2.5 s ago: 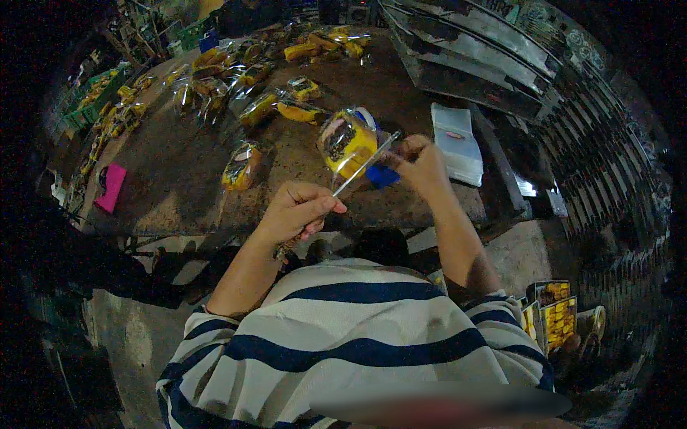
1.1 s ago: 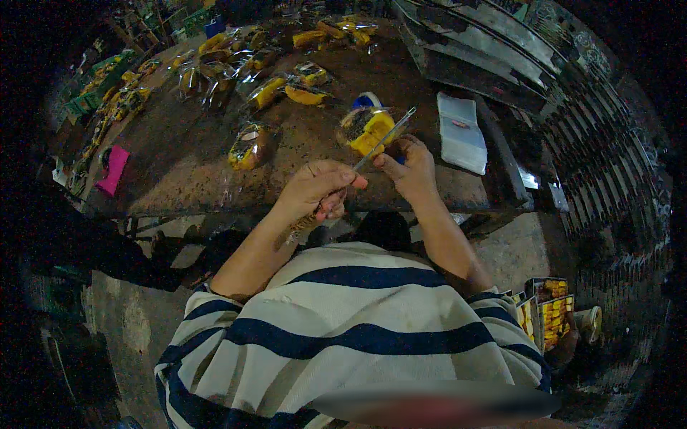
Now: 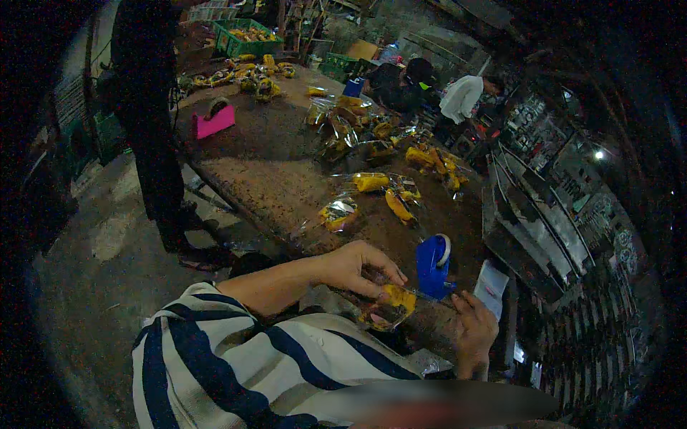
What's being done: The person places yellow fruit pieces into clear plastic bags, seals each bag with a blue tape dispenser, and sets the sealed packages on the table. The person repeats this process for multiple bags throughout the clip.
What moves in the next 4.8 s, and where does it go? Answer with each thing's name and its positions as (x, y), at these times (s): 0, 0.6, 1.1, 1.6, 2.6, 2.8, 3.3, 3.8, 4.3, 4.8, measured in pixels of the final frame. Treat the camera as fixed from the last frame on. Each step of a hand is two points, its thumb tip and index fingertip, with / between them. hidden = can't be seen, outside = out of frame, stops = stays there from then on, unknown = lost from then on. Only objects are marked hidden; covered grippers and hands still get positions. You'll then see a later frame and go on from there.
metal sealing tongs with wrapped handle: (442, 301) (489, 320) hidden hidden (471, 382) hidden hidden hidden hidden hidden
yellow piece in clear bag: (389, 307) (358, 265) hidden hidden hidden hidden hidden hidden hidden hidden
yellow piece in clear bag: (338, 213) (338, 213) (338, 213) (338, 213) (338, 213) (343, 210) (397, 274) (405, 270) stops
left hand: (384, 301)/(399, 286) (351, 219)/(353, 207) outside (338, 407)/(366, 406) (343, 383)/(374, 359) (359, 246)/(357, 218) (383, 250)/(409, 234) (416, 256)/(423, 247) (402, 285)/(422, 259) (417, 243)/(418, 234)
right hand: (459, 310)/(455, 296) (483, 318)/(496, 322) (513, 383)/(508, 369) (477, 409)/(462, 395) (460, 415)/(443, 406) (437, 327)/(428, 331) (433, 281)/(405, 279) (421, 286)/(422, 276) (439, 283)/(442, 276) (442, 276)/(450, 271)

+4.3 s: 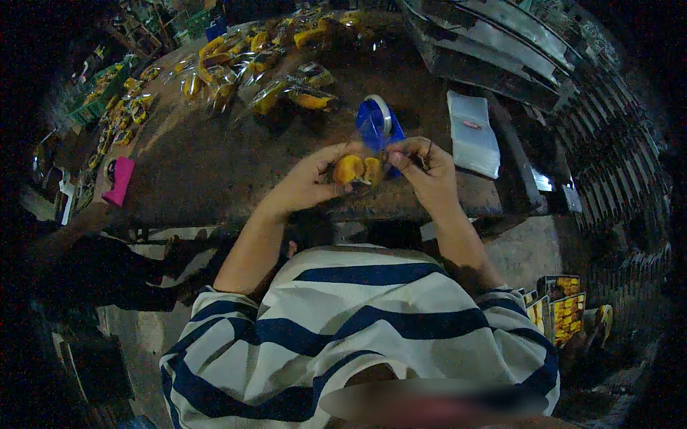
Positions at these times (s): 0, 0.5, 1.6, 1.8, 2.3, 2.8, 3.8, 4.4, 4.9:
metal sealing tongs with wrapped handle: hidden hidden (411, 149) (379, 167) (393, 88) (367, 97) (344, 153) (368, 173) (357, 168)
yellow piece in clear bag: (360, 171) (347, 170) (322, 177) (315, 184) (314, 104) (313, 93) (337, 109) (367, 122) (375, 124)
left hand: (349, 187)/(355, 142) (322, 138)/(316, 127) (304, 134)/(296, 151) (311, 134)/(306, 146) (199, 117)/(201, 105) (247, 123)/(253, 101) (340, 142)/(347, 152) (366, 175)/(367, 184) (347, 168)/(354, 183)
right hand: (390, 158)/(391, 147) (386, 150)/(393, 139) (437, 156)/(438, 145) (401, 178)/(401, 176) (408, 124)/(394, 118) (390, 130)/(375, 125) (393, 140)/(400, 144) (419, 154)/(425, 163) (401, 135)/(412, 135)

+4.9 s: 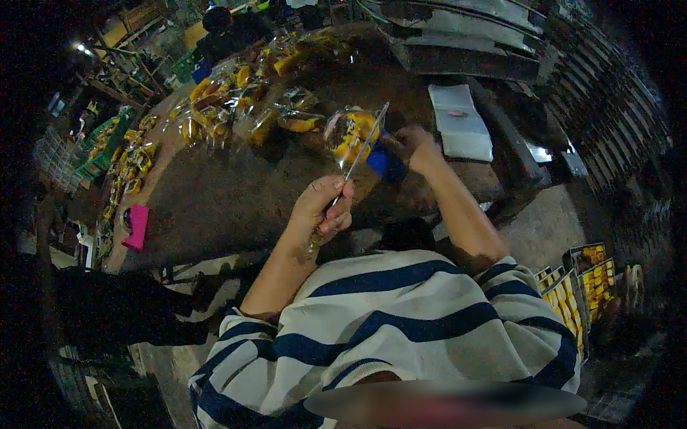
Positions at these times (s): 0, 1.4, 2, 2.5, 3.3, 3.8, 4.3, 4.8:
metal sealing tongs with wrapped handle: (347, 179) (368, 168) (385, 176) (485, 116) (506, 129) (499, 131) (496, 133) (494, 135)
yellow piece in clear bag: (353, 135) (332, 165) (352, 210) (312, 202) hidden hidden hidden hidden
left hand: (337, 180)/(346, 193) (339, 183)/(296, 144) (344, 204)/(342, 174) (295, 191)/(287, 161) (216, 218)/(194, 219) (230, 212)/(211, 210) (231, 212)/(215, 212) (234, 212)/(218, 212)
right hand: (389, 139)/(400, 137) (385, 184)/(388, 166) (406, 178)/(416, 167) (479, 123)/(496, 117) (511, 142)/(524, 144) (509, 142)/(521, 147) (508, 143)/(519, 143) (509, 143)/(520, 150)

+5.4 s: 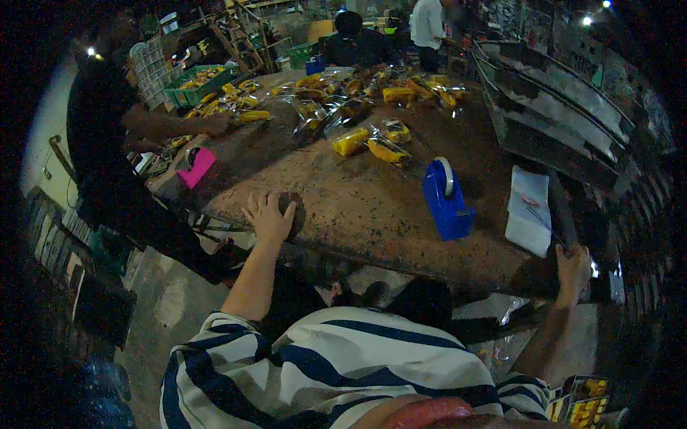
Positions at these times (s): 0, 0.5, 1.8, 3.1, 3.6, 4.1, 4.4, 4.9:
metal sealing tongs with wrapped handle: (552, 233) (549, 238) (554, 235) hidden (426, 197) (425, 209) (421, 210) (428, 207)
yellow piece in clear bag: (350, 140) (362, 136) (311, 174) (404, 226) (400, 239) (390, 246) stops
left hand: (294, 205)/(278, 191) (366, 144)/(358, 119) (313, 185)/(306, 165) (386, 251)/(388, 211) (395, 253)/(392, 218) (389, 257)/(400, 235) (385, 254)/(397, 234) (376, 244)/(394, 235)
right hand: (562, 248)/(573, 255) (557, 251)/(570, 256) (563, 245)/(578, 246) (415, 214)/(401, 201) (412, 224)/(420, 213) (409, 239)/(416, 221) stops

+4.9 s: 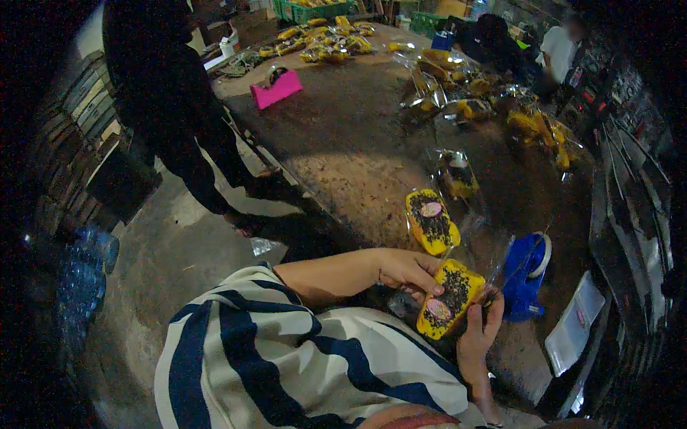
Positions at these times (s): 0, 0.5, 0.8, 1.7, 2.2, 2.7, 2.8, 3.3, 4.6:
metal sealing tongs with wrapped handle: (505, 281) (507, 271) (505, 249) (578, 312) (579, 332) (564, 329) (576, 328) (566, 338) (588, 195)
yellow piece in clear bag: (450, 299) (463, 287) (470, 260) (491, 320) (506, 315) (481, 308) (486, 301) (489, 307) (502, 168)
left hand: (438, 296)/(458, 291) (471, 294)/(485, 275) (480, 250)/(489, 239) (503, 297)/(522, 273) (519, 270)/(523, 256) (512, 265)/(513, 252) (508, 244)/(514, 228) (518, 269)/(529, 239) (338, 100)/(337, 80)
right hand: (472, 305)/(483, 290) (480, 300)/(489, 290) (473, 303)/(485, 297) (539, 312)/(545, 305) (547, 329)/(557, 329) (547, 329)/(552, 320) (567, 337)/(571, 326) (569, 347)/(580, 337) (589, 228)/(577, 221)

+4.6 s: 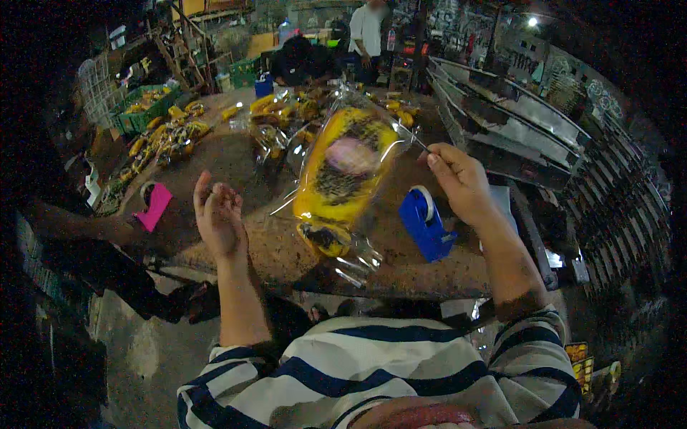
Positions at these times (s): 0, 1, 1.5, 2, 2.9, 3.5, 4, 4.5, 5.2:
metal sealing tongs with wrapped handle: (413, 139) (422, 212) (396, 225) (415, 245) (404, 250) (415, 259) (411, 245) (425, 263) (496, 261)
yellow piece in clear bag: (346, 166) (384, 189) (373, 184) (423, 215) (410, 217) (416, 210) (415, 205) (393, 263) (190, 141)
left hand: (216, 189)/(207, 174) (389, 230)/(385, 209) (395, 227)/(402, 242) (409, 256)/(410, 254) (400, 262)/(406, 262) (406, 269)/(407, 260) (410, 265)/(416, 261) (385, 287)/(409, 249) (214, 182)/(192, 161)
right hand: (427, 157)/(418, 159) (460, 214)/(428, 240) (435, 233)/(440, 234) (443, 248)/(454, 250) (440, 226)/(448, 224) (438, 249)/(447, 256) (413, 284)/(415, 277) (425, 289)/(442, 270) (505, 264)/(518, 266)

